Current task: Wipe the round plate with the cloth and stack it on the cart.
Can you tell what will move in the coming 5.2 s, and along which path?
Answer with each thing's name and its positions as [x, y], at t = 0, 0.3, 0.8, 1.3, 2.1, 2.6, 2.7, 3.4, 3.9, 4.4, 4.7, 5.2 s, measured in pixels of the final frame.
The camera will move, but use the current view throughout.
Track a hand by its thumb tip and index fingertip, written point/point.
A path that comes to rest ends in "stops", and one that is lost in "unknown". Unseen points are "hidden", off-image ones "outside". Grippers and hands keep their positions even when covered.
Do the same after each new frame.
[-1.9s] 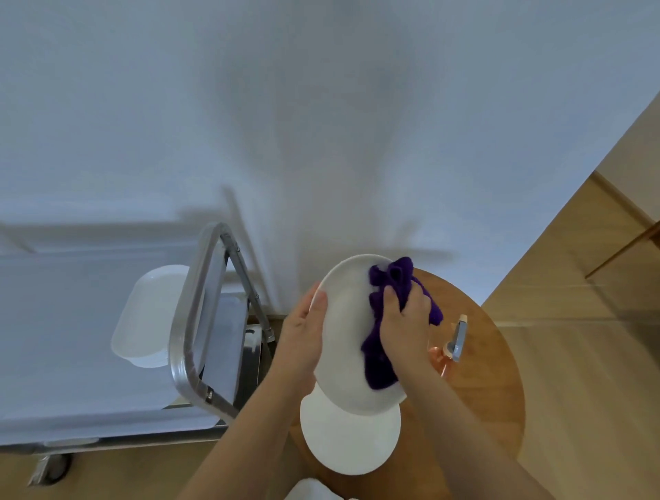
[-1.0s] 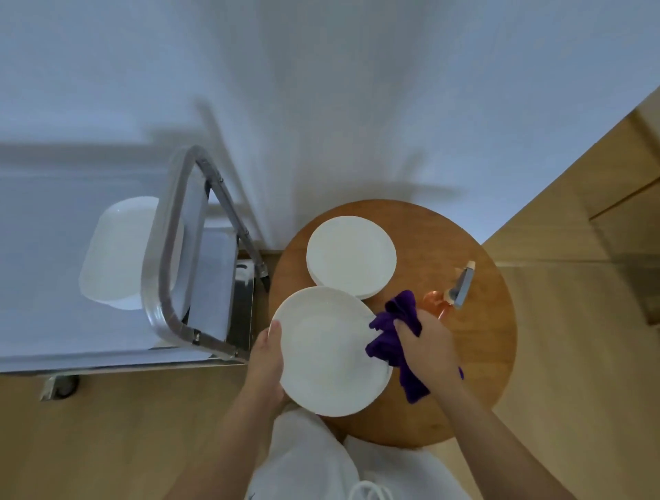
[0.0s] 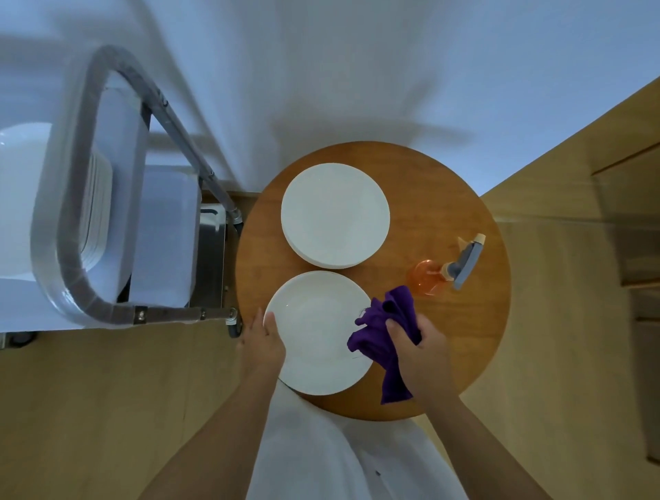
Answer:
purple cloth: [388, 336] [383, 324] [385, 315] [401, 294] [453, 279] [415, 245] [393, 236] [297, 284] [348, 278] [334, 270] [332, 292] [431, 394]
round white plate: [335, 213] [335, 213] [334, 211] [333, 211] [347, 268] [344, 278] [339, 280] [328, 260] [322, 277] [325, 254] [287, 297] [310, 299]
left hand: [267, 311]/[259, 309] [288, 260]/[275, 269] [296, 231]/[297, 241] [288, 226]/[296, 234] [265, 220]/[286, 214] [253, 217]/[294, 212] [258, 219]/[295, 209] [224, 208]/[275, 213] [256, 200]/[274, 163] [236, 208]/[275, 215] [222, 210]/[255, 216] [203, 205]/[250, 202]
right hand: [385, 320]/[390, 311] [382, 307]/[386, 299] [385, 298]/[389, 292] [414, 266]/[410, 266] [424, 277]/[443, 247] [383, 233]/[438, 187] [379, 221]/[423, 183] [262, 350]/[251, 288] [349, 336]/[323, 300] [329, 331]/[308, 298] [345, 341]/[311, 317] [360, 373]/[357, 258]

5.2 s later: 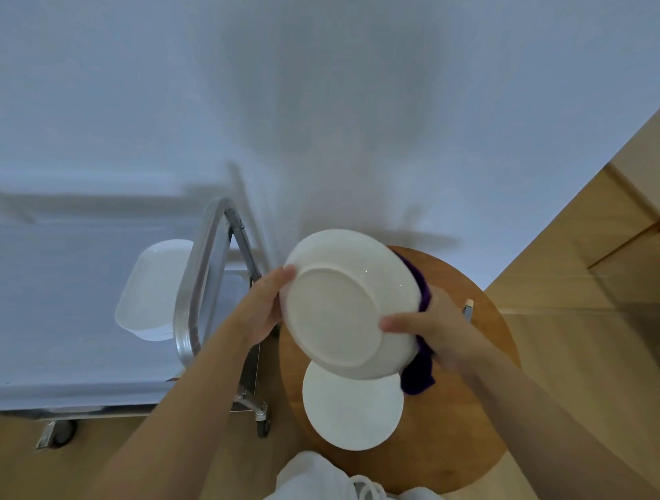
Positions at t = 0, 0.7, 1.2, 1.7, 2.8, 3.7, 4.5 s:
purple cloth: [420, 345] [440, 263] [391, 296] [409, 323] [402, 315] [419, 361] [349, 289]
round white plate: [351, 304] [347, 316] [347, 332] [351, 296] [370, 303] [347, 307] [372, 315]
left hand: [298, 259]/[312, 267] [339, 296]/[336, 261] [371, 326]/[371, 277] [333, 276]/[326, 245] [425, 322]/[420, 319] [295, 286]/[306, 287] [310, 280]/[329, 283]
right hand: [379, 328]/[373, 281] [432, 262]/[429, 259] [381, 257]/[371, 247] [401, 279]/[394, 282] [378, 270]/[367, 273] [400, 287]/[400, 295] [317, 333]/[308, 298]

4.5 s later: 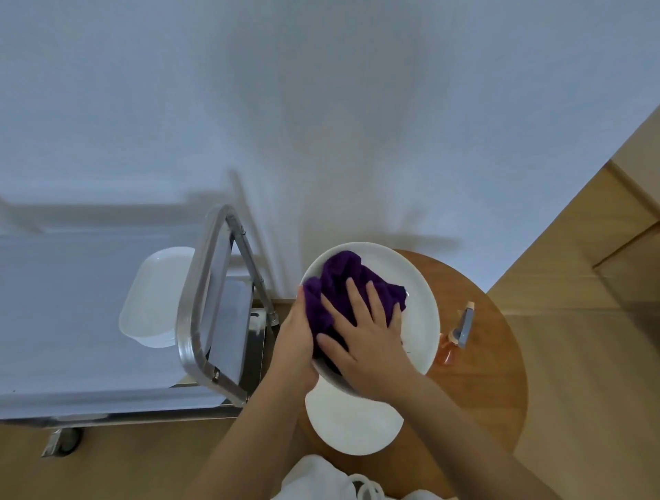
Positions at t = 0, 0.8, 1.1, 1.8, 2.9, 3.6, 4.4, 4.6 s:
purple cloth: [349, 294] [362, 333] [382, 373] [408, 402] [394, 383] [391, 380] [410, 340] [412, 319]
round white plate: [371, 320] [346, 305] [341, 351] [354, 397] [355, 409] stops
round white plate: [361, 294] [361, 294] [361, 294] [361, 294] [361, 294] [355, 290] [372, 338] [389, 352]
left hand: [309, 286]/[328, 288] [291, 280]/[306, 289] [292, 324]/[306, 337] [314, 372]/[317, 378] [332, 314]/[327, 331] [330, 303]/[330, 305] [336, 317]/[344, 316] [346, 323]/[358, 321]
right hand: [317, 338]/[307, 303] [339, 352]/[335, 342] [360, 383]/[370, 386] [402, 379]/[404, 392] [391, 364]/[390, 372] [388, 362]/[388, 367] [406, 329]/[434, 326] [388, 308]/[409, 290]

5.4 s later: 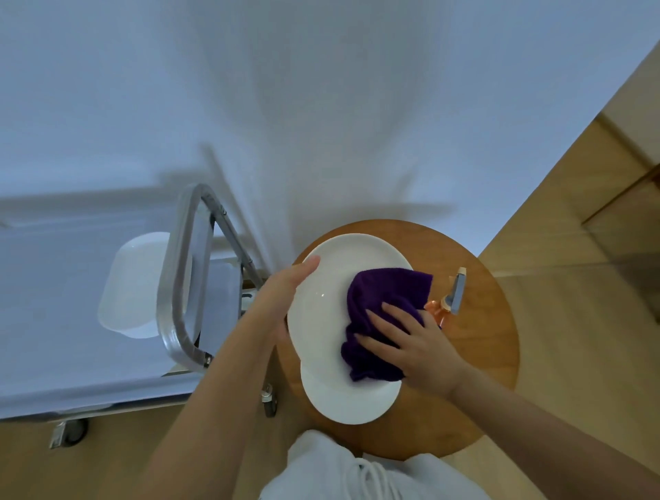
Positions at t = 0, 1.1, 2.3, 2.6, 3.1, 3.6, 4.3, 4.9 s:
purple cloth: [382, 314] [371, 326] [329, 263] [362, 252] [386, 304] [384, 296] [374, 284] [387, 371]
round white plate: [351, 307] [325, 314] [332, 316] [338, 298] [331, 250] [332, 281] [345, 259] [327, 304]
left hand: [318, 257]/[330, 266] [279, 236]/[301, 276] [338, 270]/[346, 255] [342, 279]/[354, 260] [325, 233]/[328, 213] [319, 243]/[328, 244] [369, 272]/[368, 270] [351, 325]/[354, 320]
right hand: [389, 377]/[359, 332] [356, 358]/[340, 320] [328, 262]/[324, 219] [358, 211]/[357, 194] [375, 253]/[374, 235] [371, 270]/[364, 276] [356, 226]/[343, 249] [379, 328]/[378, 341]

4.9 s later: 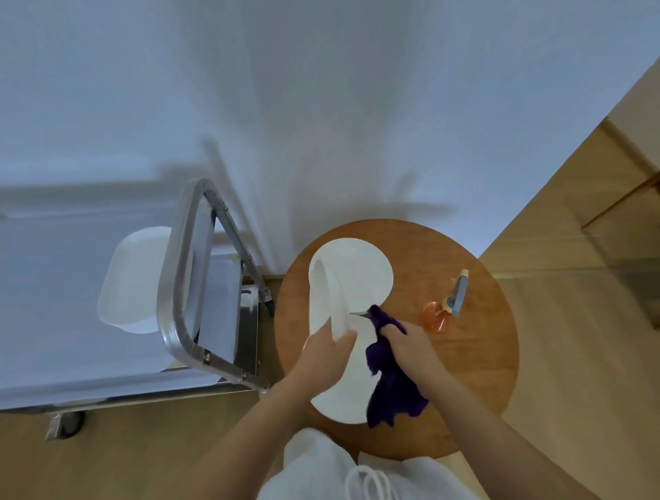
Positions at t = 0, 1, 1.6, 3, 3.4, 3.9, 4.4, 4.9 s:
purple cloth: [390, 373] [431, 363] [408, 347] [373, 300] [356, 281] [359, 325] [340, 307] [346, 310]
round white plate: [330, 304] [352, 369] [349, 384] stops
round white plate: [357, 274] [357, 274] [357, 274] [357, 303] [367, 299] [344, 285] [349, 279] [358, 280]
left hand: [355, 326]/[357, 321] [364, 430]/[376, 386] [333, 303]/[322, 300] [314, 289]/[330, 285] [319, 280]/[335, 275] [297, 254]/[328, 253] [301, 231]/[326, 246] [304, 258]/[314, 264]
right hand: [382, 330]/[382, 342] [432, 330]/[427, 334] [410, 318]/[407, 319] [372, 292]/[397, 273] [330, 285]/[344, 250] [372, 356]/[346, 311] [335, 351]/[334, 310] [336, 344]/[335, 311]

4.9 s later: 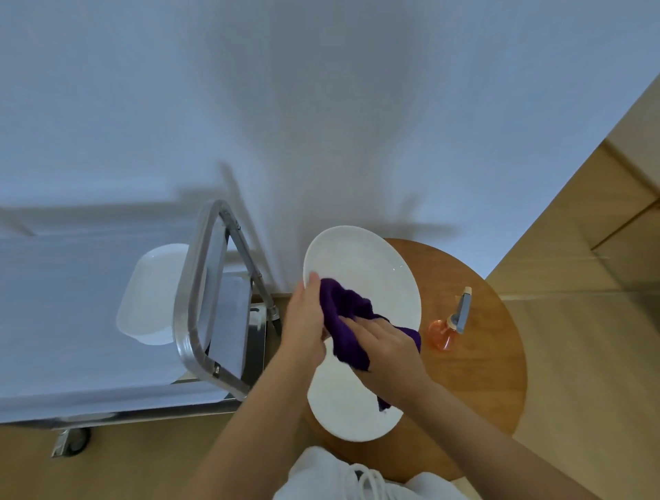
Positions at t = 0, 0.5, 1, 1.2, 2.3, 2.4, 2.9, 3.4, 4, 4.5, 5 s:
purple cloth: [351, 322] [396, 287] [355, 335] [358, 329] [371, 249] [367, 249] [420, 279] [435, 298] [391, 287] [401, 270] [385, 303]
round white plate: [362, 293] [377, 335] [352, 299] [352, 289] [328, 288] [331, 283] [355, 264] [364, 292] [349, 245] [372, 254] [339, 276]
left hand: [312, 271]/[320, 278] [344, 273]/[356, 282] [315, 251]/[322, 265] [312, 233]/[324, 251] [343, 289]/[328, 283] [347, 290]/[336, 291] [352, 267]/[322, 244] [333, 235]/[366, 256] [362, 231]/[379, 247] [382, 259]/[387, 263] [328, 241]/[332, 253]
right hand: [340, 354]/[340, 322] [352, 319]/[363, 269] [353, 392]/[334, 340] [346, 367]/[340, 345] [338, 270]/[366, 226] [329, 249]/[338, 244] [417, 231]/[403, 249] [405, 239]/[406, 256] [393, 248]/[375, 269] [394, 199]/[368, 225] [372, 291]/[380, 302]

